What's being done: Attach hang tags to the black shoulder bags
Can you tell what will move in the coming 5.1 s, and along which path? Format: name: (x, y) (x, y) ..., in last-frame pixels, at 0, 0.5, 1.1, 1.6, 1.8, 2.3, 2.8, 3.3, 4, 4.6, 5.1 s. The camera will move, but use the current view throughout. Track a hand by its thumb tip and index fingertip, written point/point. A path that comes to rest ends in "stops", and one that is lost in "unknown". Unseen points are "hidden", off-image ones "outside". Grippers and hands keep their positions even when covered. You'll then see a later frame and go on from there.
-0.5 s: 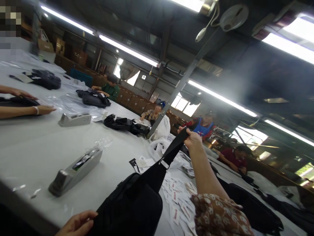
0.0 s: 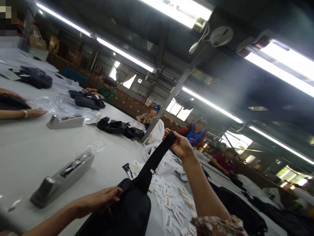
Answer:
black shoulder bag: (124, 211) (121, 221) (113, 223) (116, 224) (114, 224) (114, 225) (114, 230) outside outside (130, 221) (129, 215)
left hand: (117, 187)/(121, 193) (123, 191)/(125, 200) (111, 167)/(124, 178) (94, 197)/(99, 195) (95, 200)/(100, 193) (115, 198)/(114, 192) (109, 204)/(121, 196) (111, 215)/(116, 210) (127, 148)/(144, 145) (133, 166)/(141, 166) unknown
right hand: (174, 132)/(171, 127) (175, 138)/(173, 135) (174, 135)/(172, 133) (180, 140)/(180, 134) (181, 141)/(181, 136) (172, 157)/(167, 154) (141, 199)/(141, 209) (150, 180)/(159, 187) (160, 182)/(151, 197) unknown

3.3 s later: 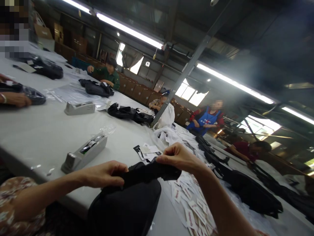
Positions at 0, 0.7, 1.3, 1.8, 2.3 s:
black shoulder bag: (126, 207) (148, 206) (139, 191) (141, 187) (145, 178)
left hand: (123, 185)/(128, 182) (133, 123)/(152, 122) (141, 143)/(150, 145) unknown
right hand: (159, 158)/(169, 165) (170, 162)/(161, 175) unknown

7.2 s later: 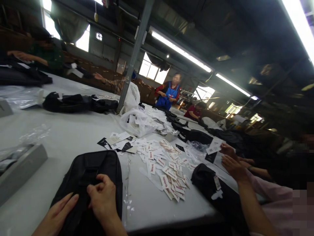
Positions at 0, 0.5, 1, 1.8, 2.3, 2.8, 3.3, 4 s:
black shoulder bag: (92, 193) (93, 194) (82, 212) (63, 224) (83, 184) (77, 193) (66, 219) (60, 221)
white serrated strap tie: hidden (145, 171) (129, 200) (54, 189) (72, 191) (70, 193) (71, 183) (65, 182)
left hand: (79, 194)/(81, 195) (83, 192)/(83, 196) (77, 187)/(77, 191) (64, 186)/(70, 184) (72, 188)/(77, 188) (72, 190)/(76, 187) (69, 190)/(74, 183) (72, 186)/(74, 185)
right hand: (94, 184)/(98, 175) (151, 176)/(147, 177) (125, 174)/(124, 173) (68, 193)/(73, 196) (91, 197)/(91, 190) (92, 190)/(91, 187) (88, 183)/(89, 180) (70, 185)/(65, 186)

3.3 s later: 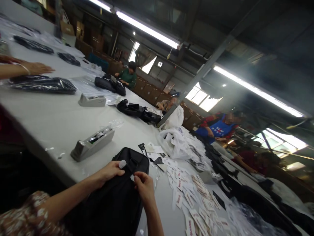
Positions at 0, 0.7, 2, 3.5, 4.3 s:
black shoulder bag: (118, 193) (116, 192) (117, 187) (131, 176) (122, 192)
white serrated strap tie: (126, 169) (124, 166) (120, 164) (121, 174) (123, 176)
left hand: (126, 174)/(128, 171) (126, 171)/(126, 172) (120, 160)/(120, 163) unknown
right hand: (135, 176)/(134, 174) (128, 170)/(124, 169) (123, 164)/(121, 166) (128, 181)/(129, 170) (124, 192)/(131, 176)

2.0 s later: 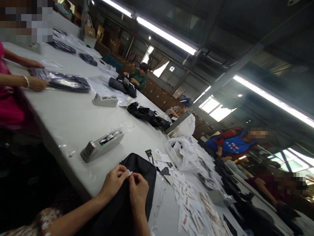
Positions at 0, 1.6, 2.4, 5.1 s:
black shoulder bag: (124, 200) (139, 189) (128, 208) hidden
white serrated strap tie: (129, 174) (128, 185) (130, 189) hidden
right hand: (131, 174)/(129, 176) (135, 195)/(137, 182) (130, 208)/(140, 191) (255, 200)/(247, 196)

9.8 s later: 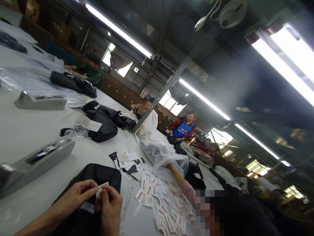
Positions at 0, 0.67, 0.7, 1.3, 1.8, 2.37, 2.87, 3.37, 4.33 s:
white price tag with red logo: (102, 191) (102, 191) (103, 190) (102, 188) (101, 186) (99, 189) (103, 184) (102, 176) (82, 180)
black and white hang tag card: hidden hidden hidden hidden hidden hidden hidden (130, 150) (148, 183)
left hand: (102, 187)/(98, 193) (99, 189)/(98, 195) (99, 189)/(97, 195) (82, 158)/(86, 157) (99, 182)/(95, 189) (99, 186)/(95, 194) (87, 177)/(89, 183) (88, 159)/(88, 159) (102, 199)/(101, 188)

